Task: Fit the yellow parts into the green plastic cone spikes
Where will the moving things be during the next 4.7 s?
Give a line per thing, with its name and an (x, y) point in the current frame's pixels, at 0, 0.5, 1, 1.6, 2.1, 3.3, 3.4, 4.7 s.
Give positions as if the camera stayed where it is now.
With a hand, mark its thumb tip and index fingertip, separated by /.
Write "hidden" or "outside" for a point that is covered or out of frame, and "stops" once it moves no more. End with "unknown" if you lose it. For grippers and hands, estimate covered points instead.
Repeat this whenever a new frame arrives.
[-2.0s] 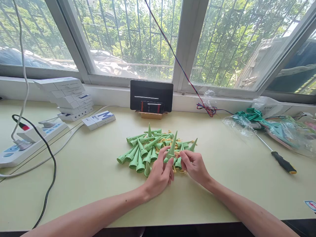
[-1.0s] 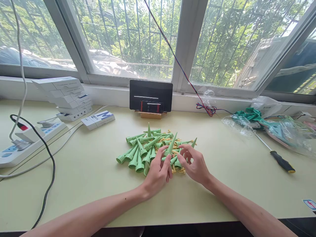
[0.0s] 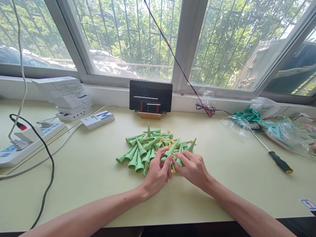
green plastic cone spike: (171, 149) (171, 150) (172, 151) (174, 151) (176, 152) (177, 155) (176, 155) (174, 154)
left hand: (172, 156)/(171, 152) (172, 157)/(171, 155) (174, 158)/(173, 155) (172, 159)/(174, 153) (177, 163)/(174, 151) (180, 167)/(175, 156) (179, 166)/(175, 155) (177, 165)/(174, 155)
right hand: (176, 159)/(175, 158) (176, 160)/(175, 159) (177, 158)/(175, 161) (179, 154)/(179, 165) (178, 155)/(179, 165) (178, 161)/(179, 170) (178, 161)/(177, 169) (175, 159)/(175, 167)

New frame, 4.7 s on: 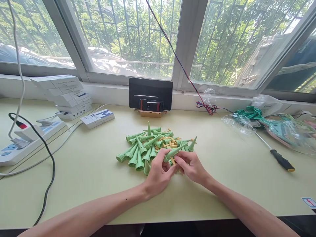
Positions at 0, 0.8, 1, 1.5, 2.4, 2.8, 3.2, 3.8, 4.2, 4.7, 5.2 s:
left hand: (177, 163)/(174, 153) (175, 163)/(174, 153) (174, 162)/(173, 152) (171, 163)/(174, 151) (171, 165)/(176, 154) (172, 165)/(176, 154) (173, 165)/(177, 155) (171, 164)/(176, 152) (172, 165)/(177, 153) (175, 164)/(176, 152) (175, 165)/(175, 152)
right hand: (176, 157)/(176, 166) (175, 158)/(174, 160) (175, 161)/(175, 159) (173, 163)/(176, 164) (175, 165)/(174, 166) (175, 165)/(172, 165) (174, 165)/(172, 167) (174, 165)/(170, 163) (174, 165)/(171, 167) (174, 162)/(171, 172) (175, 161)/(171, 173)

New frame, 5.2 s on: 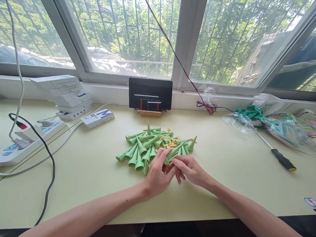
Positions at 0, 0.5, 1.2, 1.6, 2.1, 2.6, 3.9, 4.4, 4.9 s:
left hand: (175, 164)/(175, 152) (174, 164)/(176, 152) (175, 165)/(176, 151) (173, 163)/(175, 151) (169, 164)/(175, 150) (172, 163)/(175, 151) (175, 163)/(175, 151) (172, 157)/(174, 152) (172, 157)/(175, 153)
right hand: (174, 160)/(170, 173) (172, 161)/(171, 168) (173, 160)/(172, 171) (171, 163)/(172, 163) (171, 165)/(173, 165) (172, 163)/(172, 167) (175, 154)/(175, 170) (180, 151)/(174, 159) (180, 152)/(174, 159)

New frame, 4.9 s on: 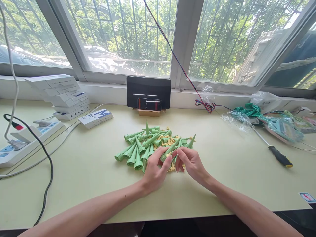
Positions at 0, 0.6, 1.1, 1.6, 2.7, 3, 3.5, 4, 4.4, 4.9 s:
green plastic cone spike: (169, 150) (174, 155) (174, 172) (172, 171) (171, 167) stops
small yellow plastic part: hidden hidden hidden hidden hidden hidden hidden (168, 137) (173, 143) (180, 158)
left hand: (171, 155)/(174, 152) (179, 167)/(179, 152) (174, 177)/(179, 170) (171, 178)/(178, 174) (182, 188)/(178, 190) (182, 193)/(174, 196) (184, 198)/(173, 198) (184, 192)/(173, 193) (181, 184)/(178, 185) (179, 181)/(177, 186)
right hand: (178, 151)/(173, 158) (180, 149)/(180, 153) (176, 167)/(177, 171) (173, 169)/(172, 172) (179, 144)/(175, 141) (175, 139)/(169, 139) (172, 142)/(167, 142) (169, 138)/(166, 139) (175, 143)/(173, 145) (182, 155)/(179, 158)

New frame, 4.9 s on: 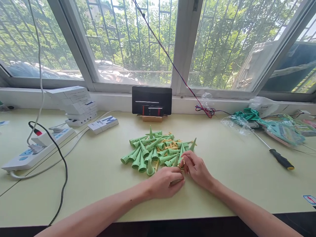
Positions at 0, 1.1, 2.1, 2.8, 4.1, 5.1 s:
green plastic cone spike: (176, 163) (176, 163) (176, 163) (176, 163) (170, 154) (161, 151)
green plastic cone spike: (150, 169) (142, 161) (135, 154) stops
small yellow plastic part: (183, 160) (187, 158) (184, 160) (188, 154) (177, 155) (175, 153)
left hand: (182, 182)/(180, 187) (168, 173)/(166, 178) (157, 164)/(157, 168) (161, 164)/(161, 168) (170, 162)/(167, 165) (167, 154)/(168, 154)
right hand: (185, 156)/(182, 160) (188, 154)/(185, 159) (185, 156)/(181, 161) (189, 150)/(186, 155) (184, 152)/(180, 155) (179, 155)/(175, 155)

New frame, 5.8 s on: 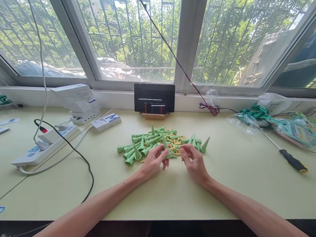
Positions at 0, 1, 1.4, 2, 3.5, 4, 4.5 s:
small yellow plastic part: (180, 149) (174, 151) stops
right hand: (182, 150)/(180, 150) (179, 152)/(178, 151) (178, 154)/(177, 154) (177, 154)/(176, 154) (187, 146)/(175, 155) (184, 147)/(175, 153) (179, 153)/(175, 149)

